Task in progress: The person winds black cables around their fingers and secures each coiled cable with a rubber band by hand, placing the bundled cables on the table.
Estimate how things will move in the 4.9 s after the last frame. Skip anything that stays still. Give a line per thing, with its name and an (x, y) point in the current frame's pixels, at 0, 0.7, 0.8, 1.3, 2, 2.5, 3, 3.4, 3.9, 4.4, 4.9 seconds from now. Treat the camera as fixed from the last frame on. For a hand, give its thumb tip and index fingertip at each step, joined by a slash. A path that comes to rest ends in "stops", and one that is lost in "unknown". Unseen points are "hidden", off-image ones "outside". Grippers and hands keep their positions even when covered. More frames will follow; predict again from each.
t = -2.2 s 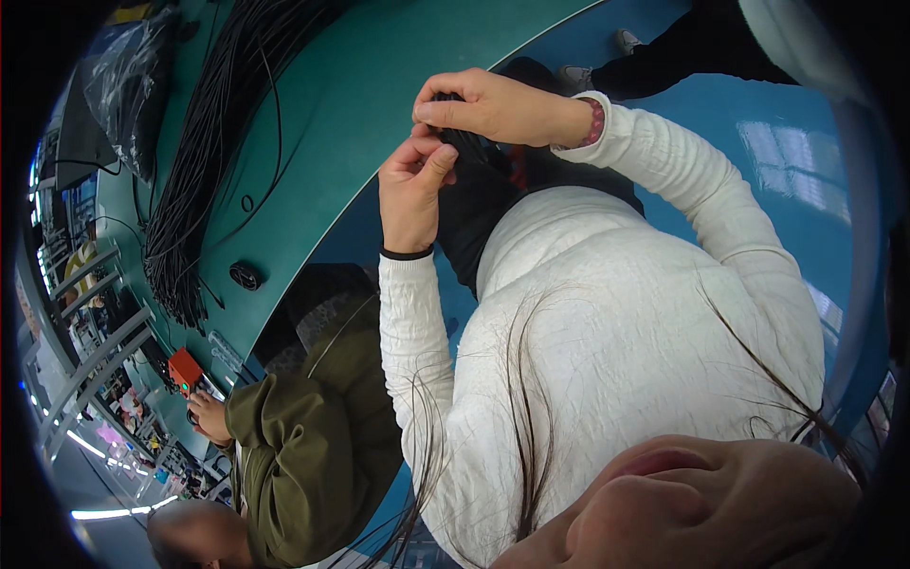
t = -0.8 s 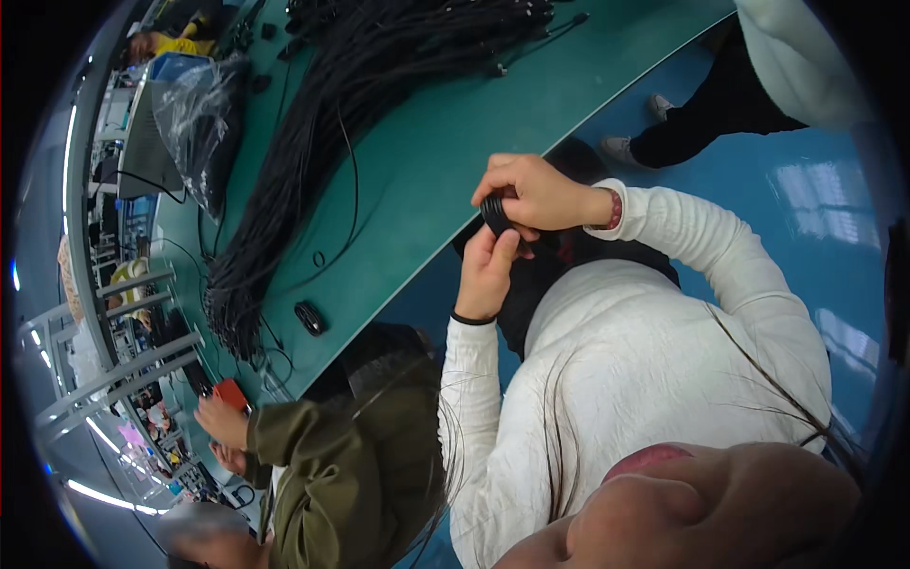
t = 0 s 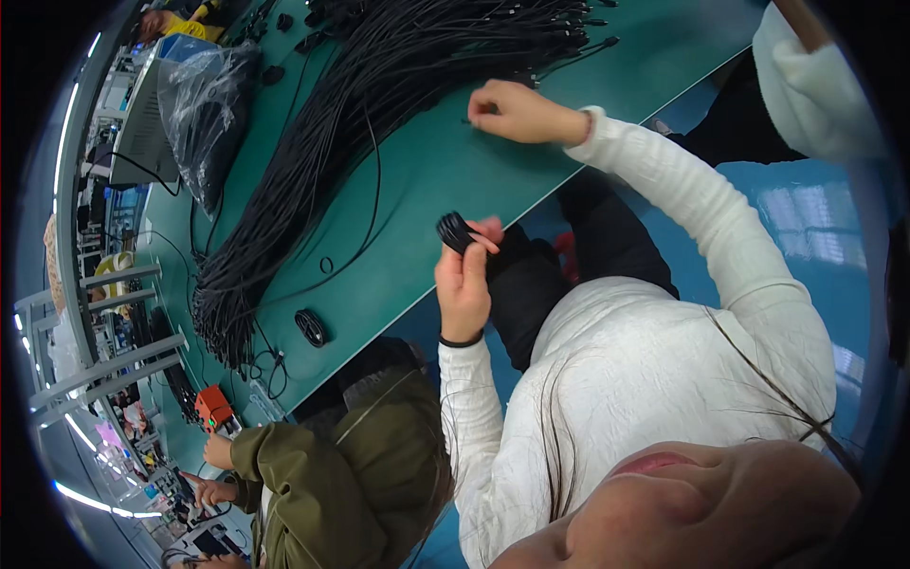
black cable: (459, 236) (473, 216) (483, 219) (528, 220) (496, 214) (515, 218) (516, 224) (512, 227) (492, 220) (489, 224) (525, 218)
black rubber band: (466, 122) (521, 234) (531, 260) (509, 224) (496, 220) (514, 220) (515, 225) (512, 228) (492, 225) (490, 224) hidden
left hand: (478, 243)/(490, 247) (474, 227)/(492, 232) (486, 231)/(502, 234) (533, 238)/(537, 246) (498, 228)/(512, 223) (503, 231)/(527, 219) (503, 239)/(531, 229) (508, 248)/(531, 239) (497, 242)/(514, 224) (493, 246)/(512, 225) (511, 240)/(536, 229)
right hand: (483, 115)/(484, 112) (542, 223)/(544, 231) (555, 252)/(541, 266) (535, 226)/(484, 208) (527, 185)/(498, 177) (514, 195)/(498, 196) (510, 207)/(494, 204) (506, 209)/(489, 203) (521, 230)/(533, 231) (524, 231)/(527, 237) (533, 206)/(515, 206)

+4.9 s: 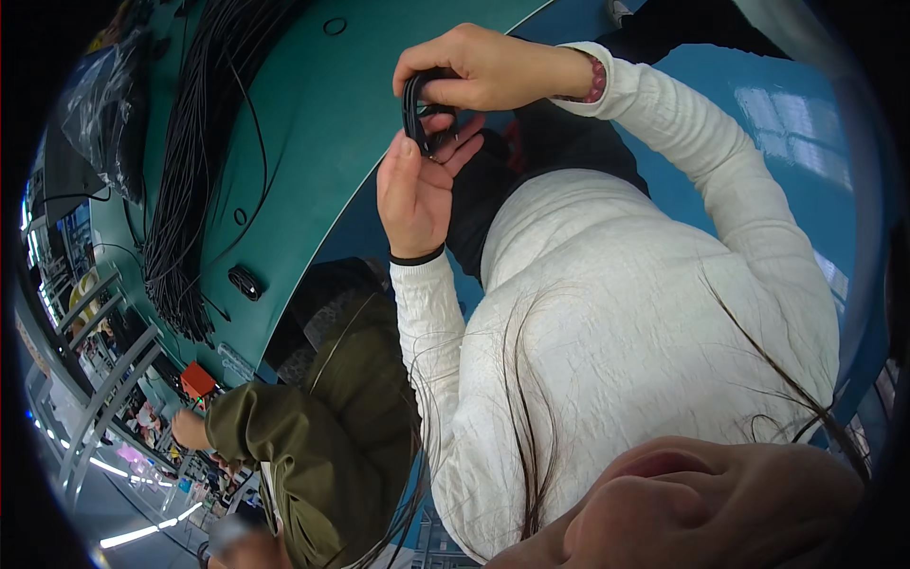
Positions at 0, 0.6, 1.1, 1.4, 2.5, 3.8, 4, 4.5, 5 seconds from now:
black cable: (424, 112) (444, 128) (436, 119) (428, 125) (443, 117) (443, 94) (450, 68) (452, 56) (471, 52)
left hand: (406, 143)/(440, 123) (450, 168)/(468, 158) (449, 156)/(462, 146) (453, 157)/(463, 148) (475, 149)/(466, 139) (468, 134)/(465, 128) (473, 109)/(476, 103) (467, 77)/(454, 73) (456, 76)/(427, 47)
right hand: (433, 96)/(411, 100) (440, 111)/(417, 119) (455, 124)/(465, 121) (446, 126)/(455, 133) (447, 90)/(425, 73) (437, 100)/(404, 79) (458, 86)/(422, 56) (468, 37)/(446, 26) (490, 46)/(472, 27)

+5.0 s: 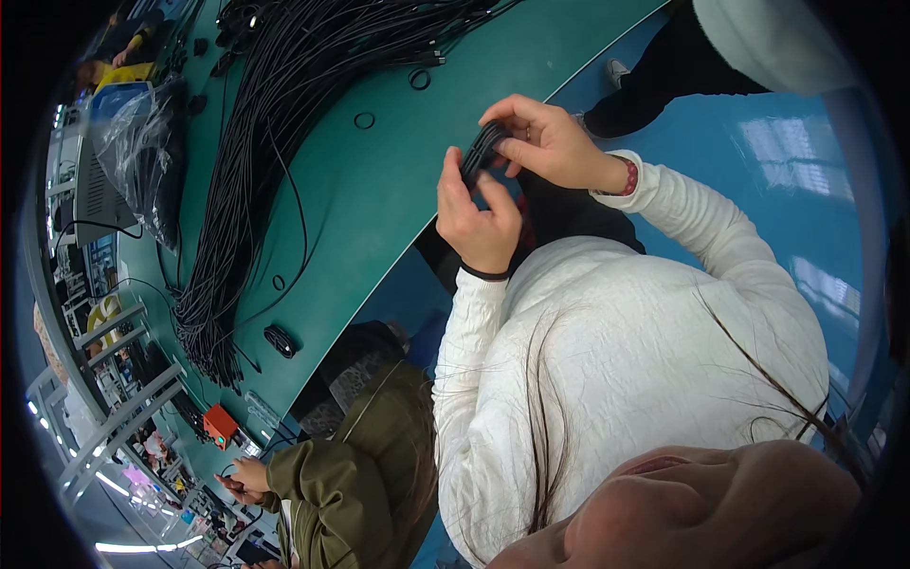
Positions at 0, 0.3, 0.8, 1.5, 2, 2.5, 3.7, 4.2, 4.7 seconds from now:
black cable: (482, 154) (490, 147) (503, 130) (504, 114) (499, 114) (500, 116) hidden hidden hidden
black cable: (303, 216) (303, 216) (303, 216) (303, 216) (303, 216) (303, 216) (342, 304) (197, 284) hidden
left hand: (470, 174)/(446, 150) (473, 169)/(440, 139) (486, 149)/(452, 121) (502, 136)/(466, 115) (495, 140)/(462, 115) (500, 141)/(469, 119) (316, 207)/(318, 209) (284, 334)/(296, 318) (439, 284)/(458, 282)
right hand: (497, 148)/(482, 129) (509, 144)/(491, 123) (523, 131)/(510, 107) (526, 102)/(506, 70) (530, 103)/(518, 88) (524, 106)/(525, 99) (312, 165)/(288, 167) unknown

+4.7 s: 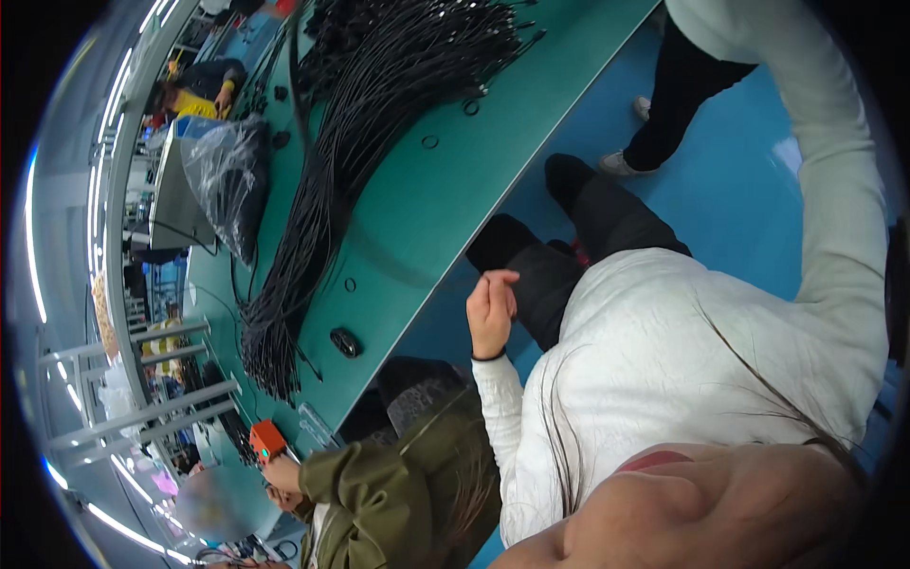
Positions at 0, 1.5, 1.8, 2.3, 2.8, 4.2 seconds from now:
black cable: hidden (497, 269) (496, 269) (503, 276) (449, 282) (511, 279)
left hand: (496, 278)/(514, 280) (383, 281)/(399, 239) (474, 258)/(504, 232) (521, 277)/(561, 252) (367, 294)/(395, 236) (520, 280)/(522, 232)

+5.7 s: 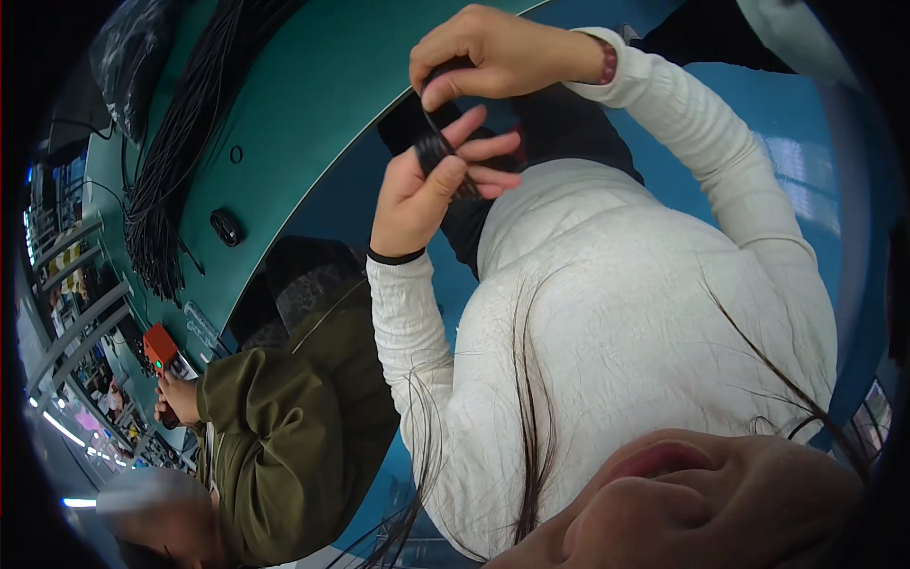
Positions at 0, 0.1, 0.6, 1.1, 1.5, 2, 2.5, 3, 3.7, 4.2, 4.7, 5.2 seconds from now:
black cable: (438, 155) (412, 156) (384, 134) (421, 135) (419, 135) (421, 134) (429, 113) (431, 93) (444, 106) (422, 105) (338, 107) (366, 88)
black rubber band: outside outside outside outside outside outside outside outside outside outside (354, 35) (406, 76)
left hand: (453, 156)/(471, 112) (414, 157)/(448, 104) (387, 114)/(382, 78) (437, 128)/(464, 112) (430, 135)/(464, 103) (427, 131)/(457, 123) (443, 114)/(459, 111) (445, 103)/(431, 100) (461, 115)/(477, 106) (441, 122)/(454, 115) (356, 111)/(369, 105) (368, 95)/(385, 90)
right hand: (437, 100)/(440, 90) (436, 109)/(438, 108) (507, 150)/(512, 143) (437, 124)/(447, 109) (424, 91)/(403, 132) (434, 129)/(393, 103) (411, 126)/(413, 126) (420, 94)/(415, 102) (429, 100)/(443, 106) (407, 107)/(393, 100) (373, 36)/(376, 35) (424, 82)/(435, 94)

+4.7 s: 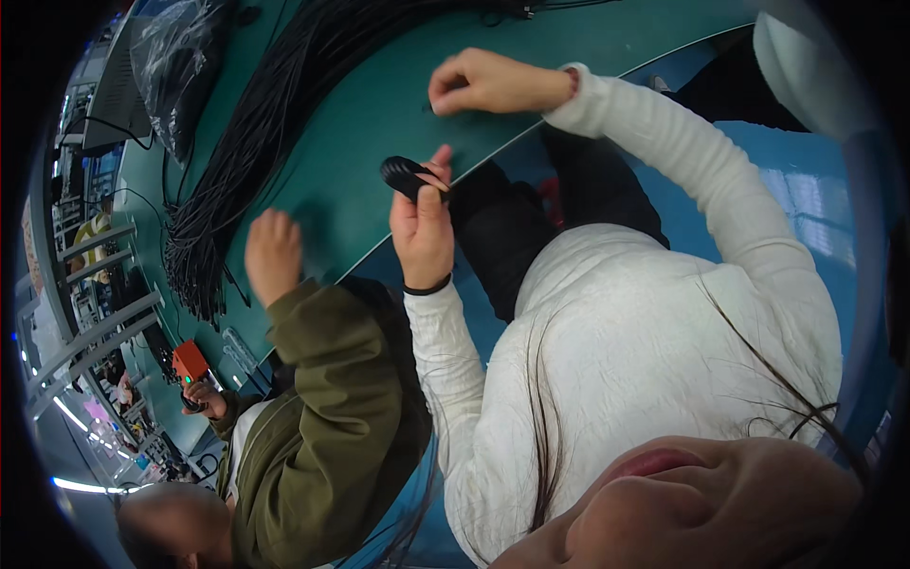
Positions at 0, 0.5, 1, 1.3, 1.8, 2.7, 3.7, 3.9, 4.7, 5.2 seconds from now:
black cable: (411, 179) (439, 164) (474, 176) (515, 185) (437, 174) (496, 170) (508, 186) (509, 184) (506, 182) (556, 105)
black rubber band: (428, 107) (486, 170) (518, 146) (517, 188) (452, 183) (509, 181) hidden hidden hidden hidden
left hand: (429, 186)/(439, 180) (441, 173)/(455, 167) (483, 184)/(490, 177) (529, 198)/(530, 198) (436, 197)/(454, 183) (484, 187)/(504, 176) (489, 196)/(505, 182) (496, 200)/(505, 188) (507, 208)/(518, 194) (513, 163)/(515, 141)
right hand: (441, 104)/(443, 102) (494, 166)/(501, 176) (535, 156)/(483, 141) (538, 184)/(503, 163) (517, 131)/(503, 135) (500, 155)/(496, 160) (510, 170)/(500, 173) (510, 172)/(499, 173) (510, 170)/(501, 173) (578, 96)/(562, 91)

